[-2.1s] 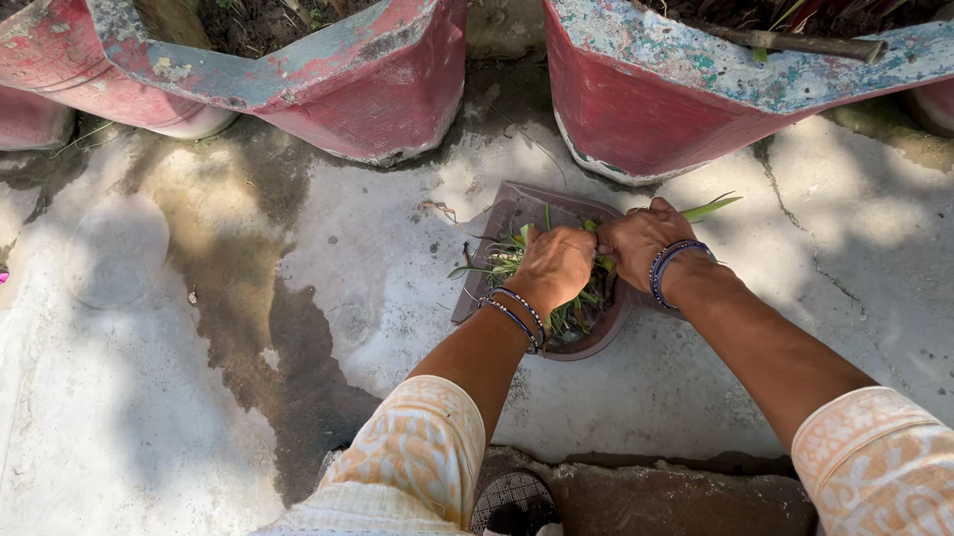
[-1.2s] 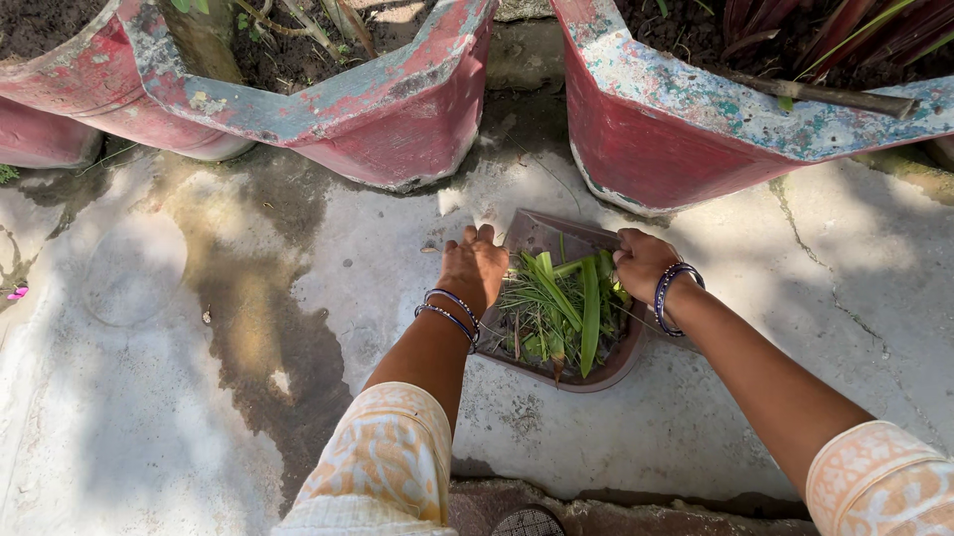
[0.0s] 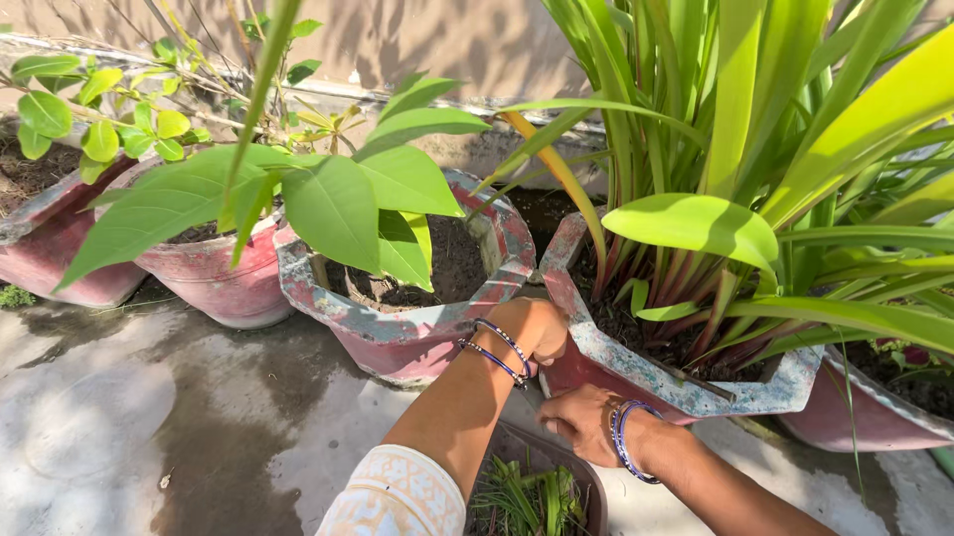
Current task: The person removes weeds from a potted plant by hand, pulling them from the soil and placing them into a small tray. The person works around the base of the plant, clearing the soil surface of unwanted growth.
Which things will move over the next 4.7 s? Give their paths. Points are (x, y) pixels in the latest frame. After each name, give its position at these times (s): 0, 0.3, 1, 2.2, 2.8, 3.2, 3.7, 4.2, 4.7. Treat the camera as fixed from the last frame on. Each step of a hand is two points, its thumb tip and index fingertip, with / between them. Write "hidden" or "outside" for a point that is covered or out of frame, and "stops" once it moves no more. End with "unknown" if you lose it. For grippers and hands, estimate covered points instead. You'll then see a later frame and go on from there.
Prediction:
large red pot with a long-leaved plant: (671, 342) (671, 342) (671, 342) (655, 344) (651, 346) (627, 333) (623, 338) (617, 330) (634, 339)
left hand: (553, 352)/(544, 351) (537, 269)/(534, 273) (524, 245)/(521, 246) (624, 295)/(613, 291) (604, 326)/(563, 300) (568, 326)/(544, 312) (571, 319)/(539, 332) (574, 307)/(541, 309) (559, 283)/(536, 282)
right hand: (558, 427)/(544, 426) (563, 319)/(557, 311) (578, 264)/(581, 241) (763, 385)/(739, 366) (791, 319)/(804, 292) (780, 292)/(781, 296) (731, 289)/(736, 287) (757, 299)/(763, 303) (761, 327)/(779, 326)

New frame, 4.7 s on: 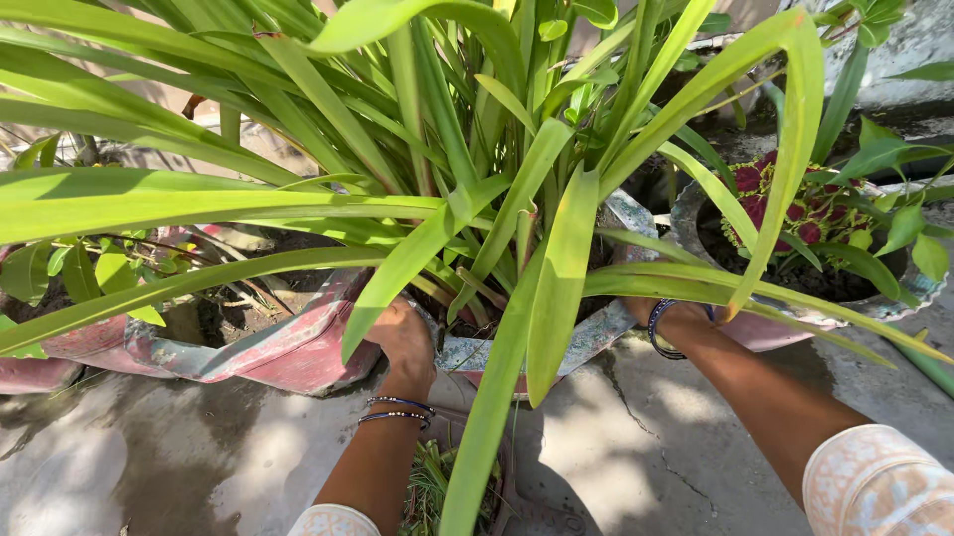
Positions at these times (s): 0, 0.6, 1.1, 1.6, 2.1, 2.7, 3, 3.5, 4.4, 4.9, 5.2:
thin brown stick: hidden hidden hidden hidden hidden (343, 346) (414, 400) (451, 465) (463, 477) (470, 484) (470, 484)
left hand: (388, 288)/(378, 290) (397, 325)/(371, 321) (390, 318)/(379, 309) (391, 295)/(378, 277) (393, 323)/(390, 302) (288, 302)/(275, 284) (372, 351)/(370, 347) (428, 433)/(417, 430) (398, 321)/(400, 332) (382, 309)/(378, 308) (370, 289)/(370, 284)
right hand: (616, 277)/(644, 268) (596, 231)/(639, 224) (598, 242)/(638, 238) (615, 249)/(656, 247) (580, 273)/(605, 250) (553, 315)/(581, 300) (565, 319)/(581, 301) (608, 276)/(623, 256) (626, 239)/(645, 222) (628, 257)/(667, 265) (620, 289)/(659, 297)

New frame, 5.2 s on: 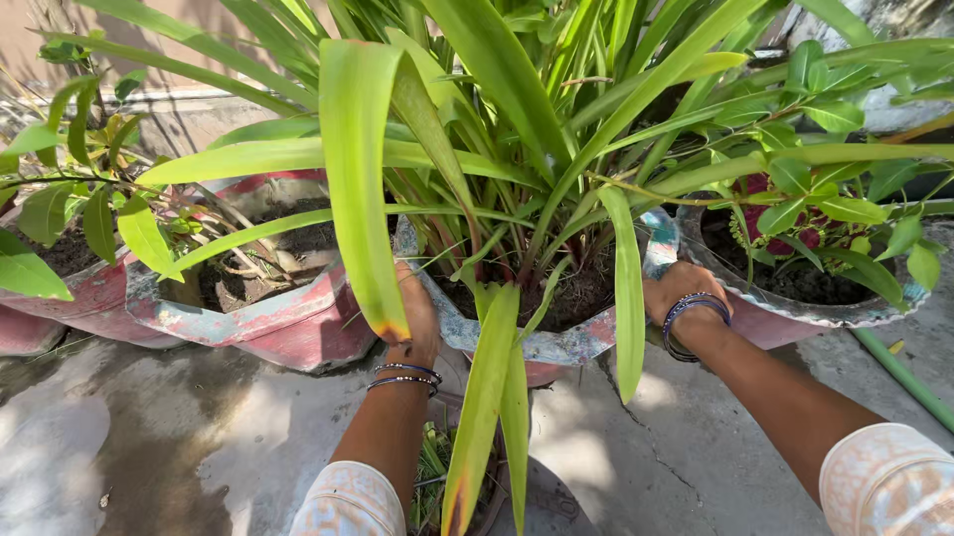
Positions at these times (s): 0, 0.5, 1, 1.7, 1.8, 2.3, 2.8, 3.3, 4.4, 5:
large red pot with a long-leaved plant: (534, 290) (522, 281) (528, 281) (519, 283) (511, 284) (513, 280) (528, 288) (523, 294) stops
thin brown stick: (466, 466) (466, 466) (466, 466) (466, 466) (466, 466) (466, 466) (466, 466) (466, 466) (472, 456) (533, 423)
left hand: (397, 255)/(394, 252) (418, 292)/(390, 290) (398, 274)/(385, 272) (405, 273)/(382, 257) (401, 265)/(391, 254) (400, 267)/(399, 274) (395, 251)/(388, 263) (401, 308)/(389, 290) (413, 417)/(429, 399) (434, 377)/(444, 368)
right hand: (639, 278)/(673, 290) (621, 230)/(663, 226) (633, 231)/(669, 242) (625, 248)/(667, 246) (621, 241)/(654, 214) (629, 226)/(640, 208) (639, 243)/(648, 258) (620, 366)/(616, 366) (437, 473)/(411, 455) (520, 400)/(514, 398)

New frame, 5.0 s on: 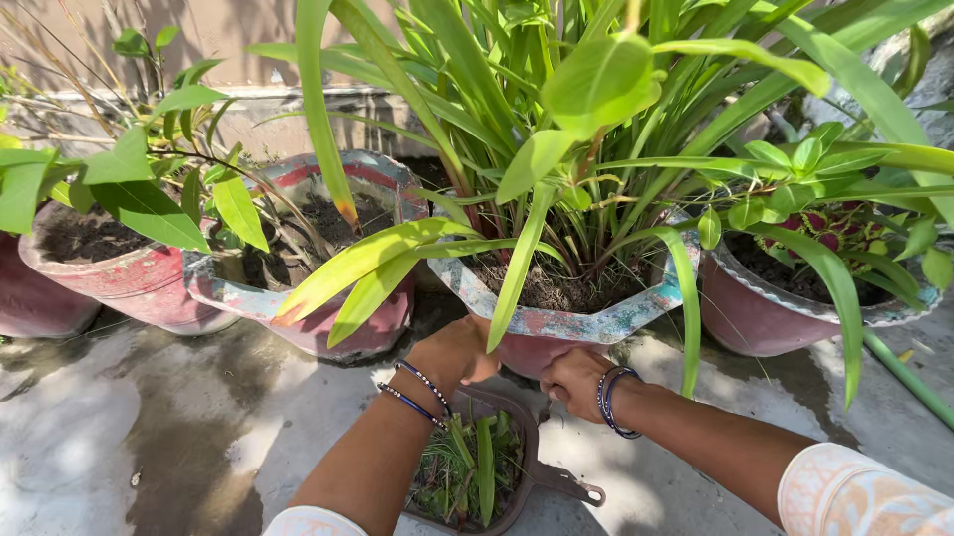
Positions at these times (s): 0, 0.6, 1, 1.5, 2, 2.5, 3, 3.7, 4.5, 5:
thin brown stick: (558, 416) (654, 380) (684, 345) (695, 336) (690, 345) (683, 356) (683, 343) (686, 352) (587, 420) (572, 420)
bunch of thin grassy weeds: hidden hidden hidden hidden hidden hidden hidden hidden (496, 431) (454, 448)
left hand: (475, 367)/(483, 359) (627, 300)/(671, 266) (615, 258)/(625, 239) (660, 304)/(665, 287) (678, 248)/(667, 226) (693, 225)/(681, 209) (705, 231)/(692, 213) (662, 272)/(669, 248) (462, 438)/(458, 436) (472, 471)/(461, 473)
right hand: (556, 392)/(550, 390) (677, 364)/(664, 363) (715, 308)/(717, 309) (730, 295)/(723, 291) (716, 309)/(705, 300) (701, 325)/(690, 319) (702, 316)/(689, 312) (696, 320)/(684, 318) (601, 378)/(603, 376) (594, 389)/(608, 389)

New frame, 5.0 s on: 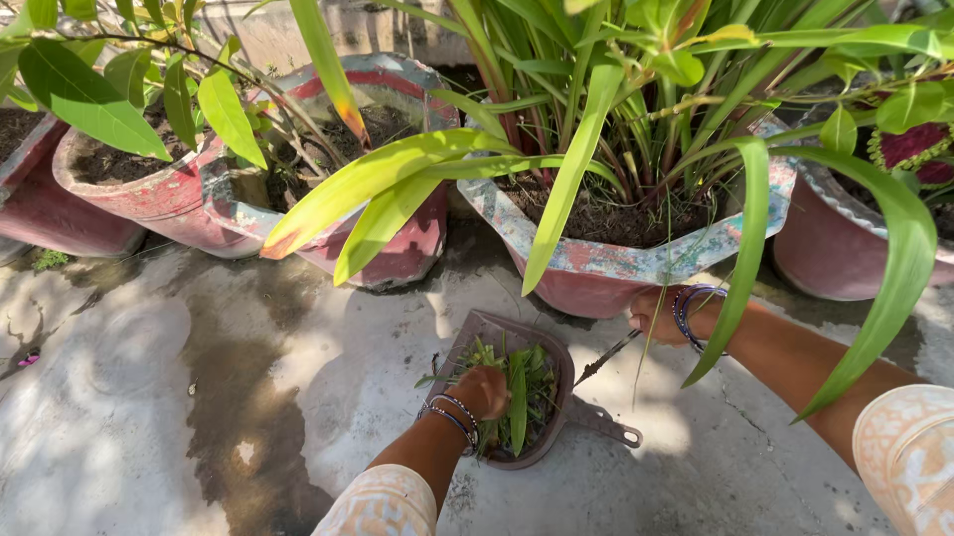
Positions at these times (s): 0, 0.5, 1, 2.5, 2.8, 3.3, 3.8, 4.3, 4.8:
thin brown stick: (610, 353) (658, 344) (683, 338) (648, 346) (626, 334) (641, 340) (717, 310) (821, 228) (842, 115)
bunch of thin grassy weeds: (486, 372) (504, 396) (504, 396) (504, 396) (504, 396) hidden hidden hidden hidden
left hand: (503, 395)/(493, 395) (617, 308)/(611, 314) (679, 208)/(731, 192) (520, 276)/(516, 270) (485, 356)/(482, 346) (499, 384)/(497, 367) (697, 290)/(703, 285) (764, 165)/(815, 119) (712, 120)/(771, 75)
right hand: (637, 322)/(653, 322) (681, 313)/(693, 312) (725, 289)/(716, 283) (666, 316)/(658, 301) (656, 320)/(662, 313) (670, 319)/(677, 316) (763, 288)/(751, 284) (861, 201)/(857, 195) (912, 78)/(884, 61)

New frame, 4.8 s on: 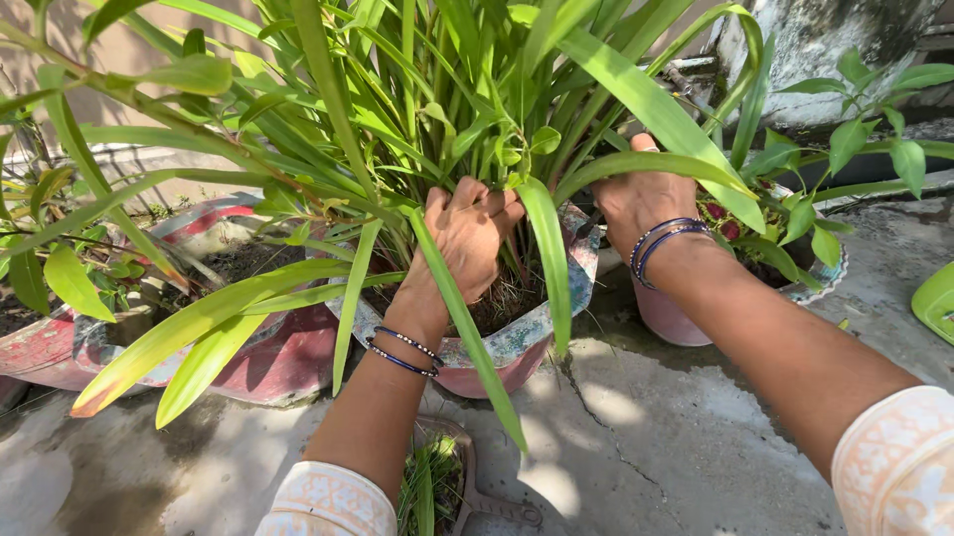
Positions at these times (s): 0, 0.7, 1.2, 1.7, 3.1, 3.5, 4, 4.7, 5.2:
thin brown stick: (590, 226) hidden hidden (546, 267) hidden hidden hidden hidden hidden
left hand: (489, 243)/(521, 208) (494, 237)/(522, 209) (494, 251)/(520, 212) (490, 239)/(517, 213) (482, 243)/(518, 218) (484, 245)/(518, 221) (488, 246)/(519, 222) (485, 254)/(513, 235) (485, 274)/(510, 258)
right hand: (622, 200)/(605, 188) (570, 235)/(562, 209) (597, 256)/(593, 244) (571, 264)/(568, 250) (576, 271)/(582, 268) (595, 240)/(583, 223) (581, 269)/(567, 235) (561, 289)/(564, 278) (559, 270)/(563, 251)

